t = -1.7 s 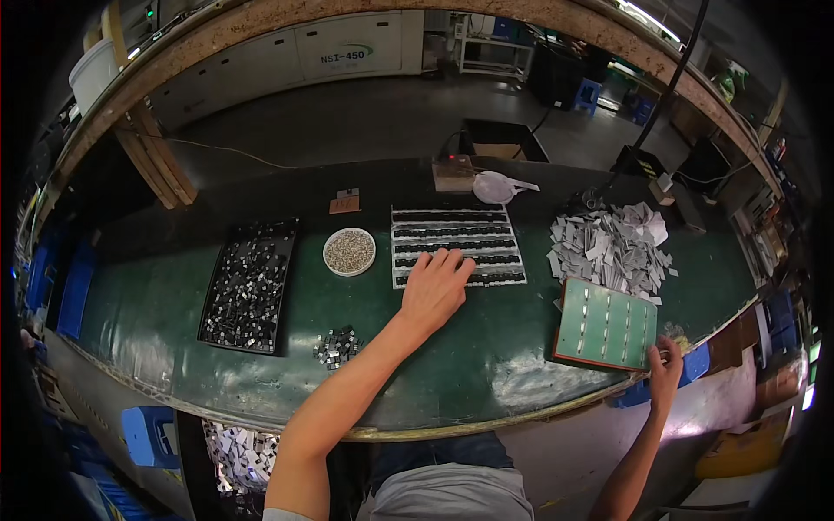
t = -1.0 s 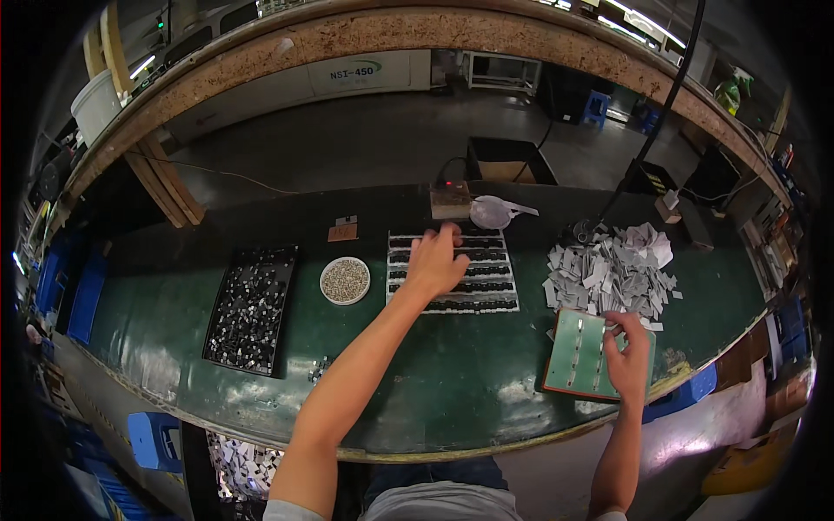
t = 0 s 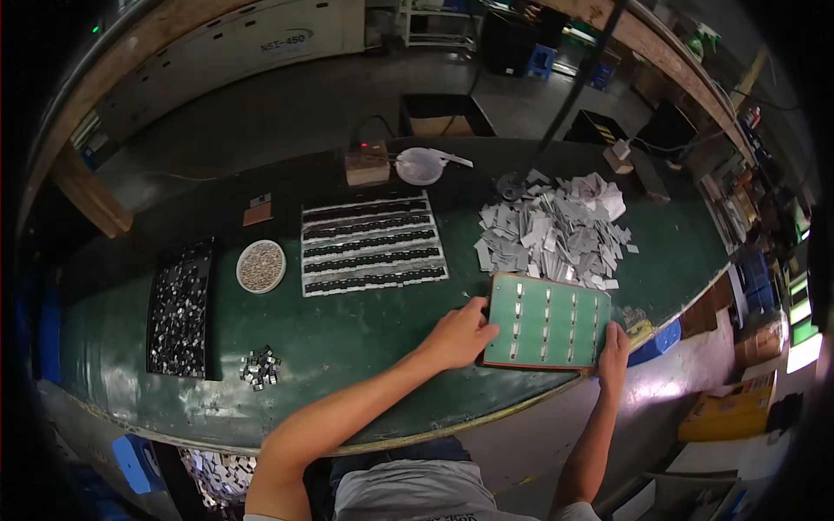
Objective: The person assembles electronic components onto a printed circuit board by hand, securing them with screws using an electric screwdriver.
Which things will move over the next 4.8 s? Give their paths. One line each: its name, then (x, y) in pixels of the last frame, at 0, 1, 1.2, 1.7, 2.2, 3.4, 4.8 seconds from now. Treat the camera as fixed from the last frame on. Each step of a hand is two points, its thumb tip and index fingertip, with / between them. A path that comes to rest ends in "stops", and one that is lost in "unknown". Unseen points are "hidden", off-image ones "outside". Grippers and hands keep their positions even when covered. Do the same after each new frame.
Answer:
green fixture board: (547, 323) (387, 356) stops
left hand: (494, 326)/(485, 304) (326, 373)/(313, 362) (308, 323)/(303, 312) (318, 295)/(314, 284) (318, 296)/(316, 285) (338, 326)/(335, 323) (325, 295)/(321, 283)
right hand: (611, 324)/(603, 330) (480, 336)/(489, 338) (456, 301)/(458, 293) (419, 289)/(416, 280) (420, 289)/(420, 280) (426, 315)/(428, 310) (391, 290)/(387, 278)

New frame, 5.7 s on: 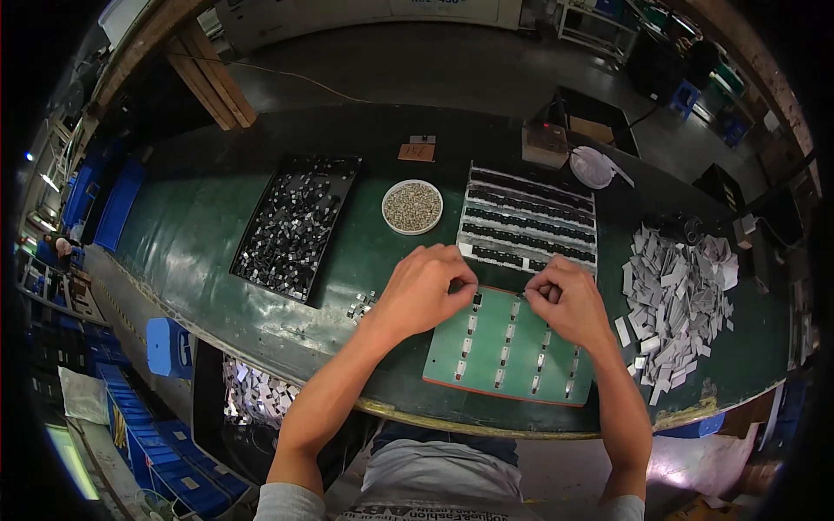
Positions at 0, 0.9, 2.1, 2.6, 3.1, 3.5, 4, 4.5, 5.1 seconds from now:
small black component: hidden hidden hidden hidden hidden (542, 277) (582, 323) (582, 322) hidden
left hand: (467, 288)/(466, 283) (466, 338)/(464, 331) (468, 335)/(463, 327) (502, 289)/(502, 277) (515, 267)/(513, 265) (517, 272)/(513, 268) (504, 325)/(500, 319) (502, 343)/(496, 340) (506, 269)/(508, 258)
right hand: (533, 294)/(534, 289) (521, 322)/(526, 324) (519, 319)/(521, 311) (541, 279)/(540, 266) (536, 279)/(535, 265) (551, 278)/(550, 275) (591, 326)/(593, 325) (592, 322)/(595, 322) (579, 317)/(581, 312)

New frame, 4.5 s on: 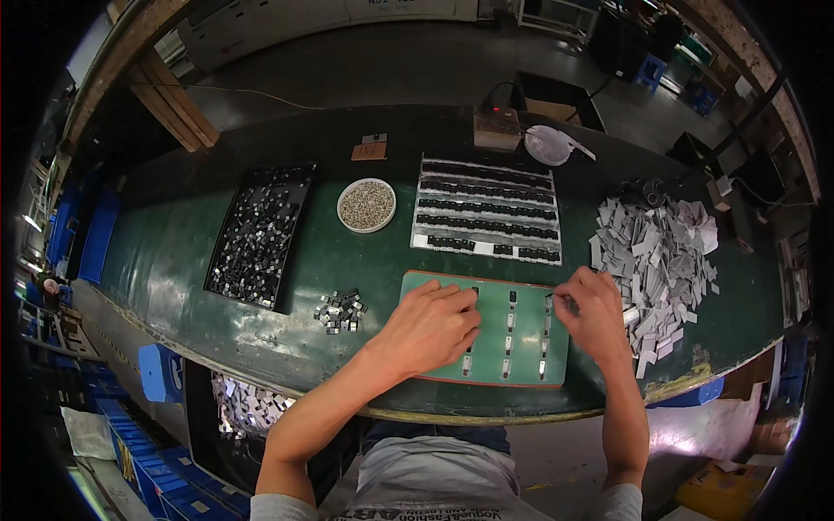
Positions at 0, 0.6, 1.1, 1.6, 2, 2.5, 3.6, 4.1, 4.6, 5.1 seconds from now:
left hand: (467, 330)/(460, 327) (464, 255)/(465, 244) (468, 254)/(468, 245) (468, 255)/(465, 249) (432, 311)/(430, 303) (429, 328)/(424, 322) (432, 323)/(428, 320) (462, 252)/(462, 243) (464, 250)/(460, 244) (506, 309)/(503, 304)
right hand: (560, 299)/(563, 298) (545, 295)/(547, 290) (500, 260)/(503, 252) (508, 260)/(507, 255) (491, 314)/(492, 311) (482, 335)/(485, 330) (512, 262)/(513, 250) (508, 260)/(509, 251) (513, 255)/(513, 253) (557, 306)/(558, 303)

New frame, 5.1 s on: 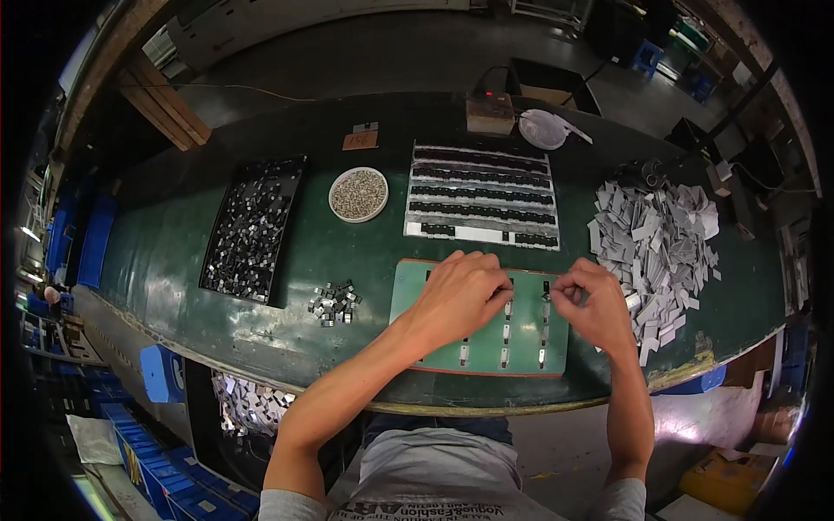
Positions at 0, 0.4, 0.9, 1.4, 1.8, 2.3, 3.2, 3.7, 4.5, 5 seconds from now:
left hand: (505, 297)/(502, 292) (501, 310)/(496, 309) (499, 321)/(496, 320) (448, 240)/(450, 226) (450, 242)/(449, 233) (443, 276)/(441, 271) (422, 365)/(421, 357) (423, 358)/(418, 353) (442, 239)/(441, 232) (496, 309)/(494, 304)
right hand: (558, 293)/(558, 291) (556, 306)/(560, 302) (552, 319)/(551, 311) (515, 253)/(516, 243) (512, 248)/(513, 239) (512, 272)/(512, 270) (474, 363)/(478, 363) (479, 350)/(478, 344) (526, 248)/(525, 240) (551, 289)/(552, 283)

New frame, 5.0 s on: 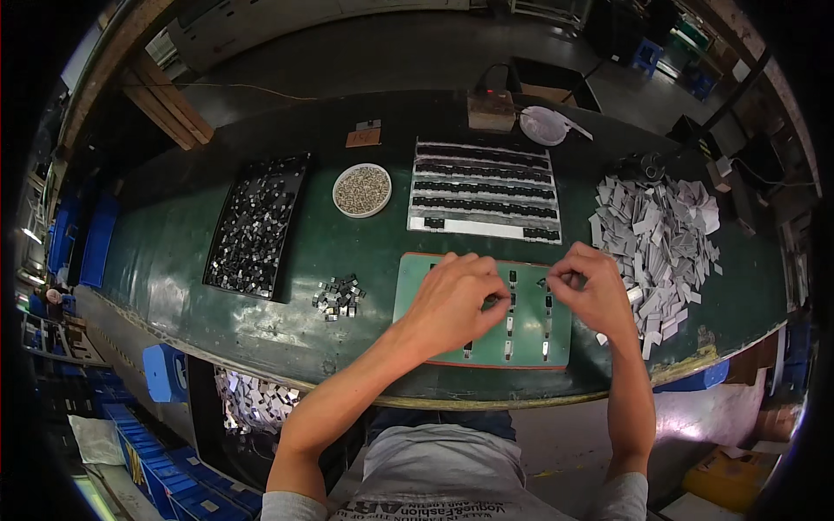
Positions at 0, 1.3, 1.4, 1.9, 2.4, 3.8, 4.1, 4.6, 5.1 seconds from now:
left hand: (500, 303)/(498, 297) (478, 282)/(479, 275) (447, 246)/(446, 234) (439, 234)/(438, 224) (441, 237)/(439, 229) (499, 322)/(496, 318) (507, 343)/(503, 337) (498, 364)/(498, 359) (472, 355)/(473, 342)
right hand: (554, 283)/(555, 277) (554, 335)/(556, 330) (554, 328)/(553, 322) (532, 245)/(533, 234) (532, 243)/(532, 233) (555, 304)/(557, 298) (559, 345)/(561, 342) (549, 364)/(549, 357) (705, 209)/(706, 200)

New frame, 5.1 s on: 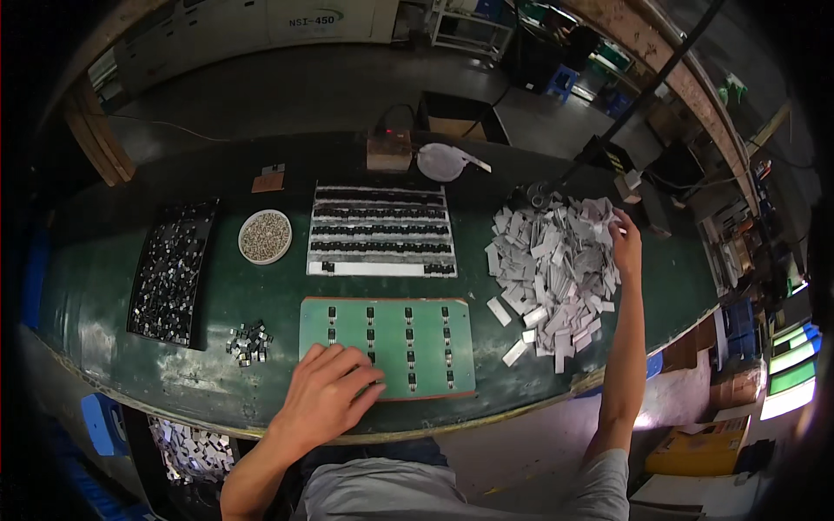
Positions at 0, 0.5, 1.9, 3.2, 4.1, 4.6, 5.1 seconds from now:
white cloth: (601, 219) (611, 200) (603, 310) (591, 317) stops
black electric screwdriver: (537, 195) (537, 195) (537, 195) (530, 200) (512, 236) (282, 265) (273, 259)
left hand: (377, 391)/(376, 379) (320, 377)/(316, 362) (265, 284)/(262, 266) (274, 235)/(275, 228) (275, 230)/(276, 220) (335, 306)/(340, 295) (337, 312)/(342, 297)
right hand: (612, 224)/(612, 215) (629, 199)/(628, 203) (617, 320)/(631, 304) (536, 219)/(546, 167) (564, 216)/(580, 180) (403, 243)/(468, 163) (378, 252)/(431, 172)

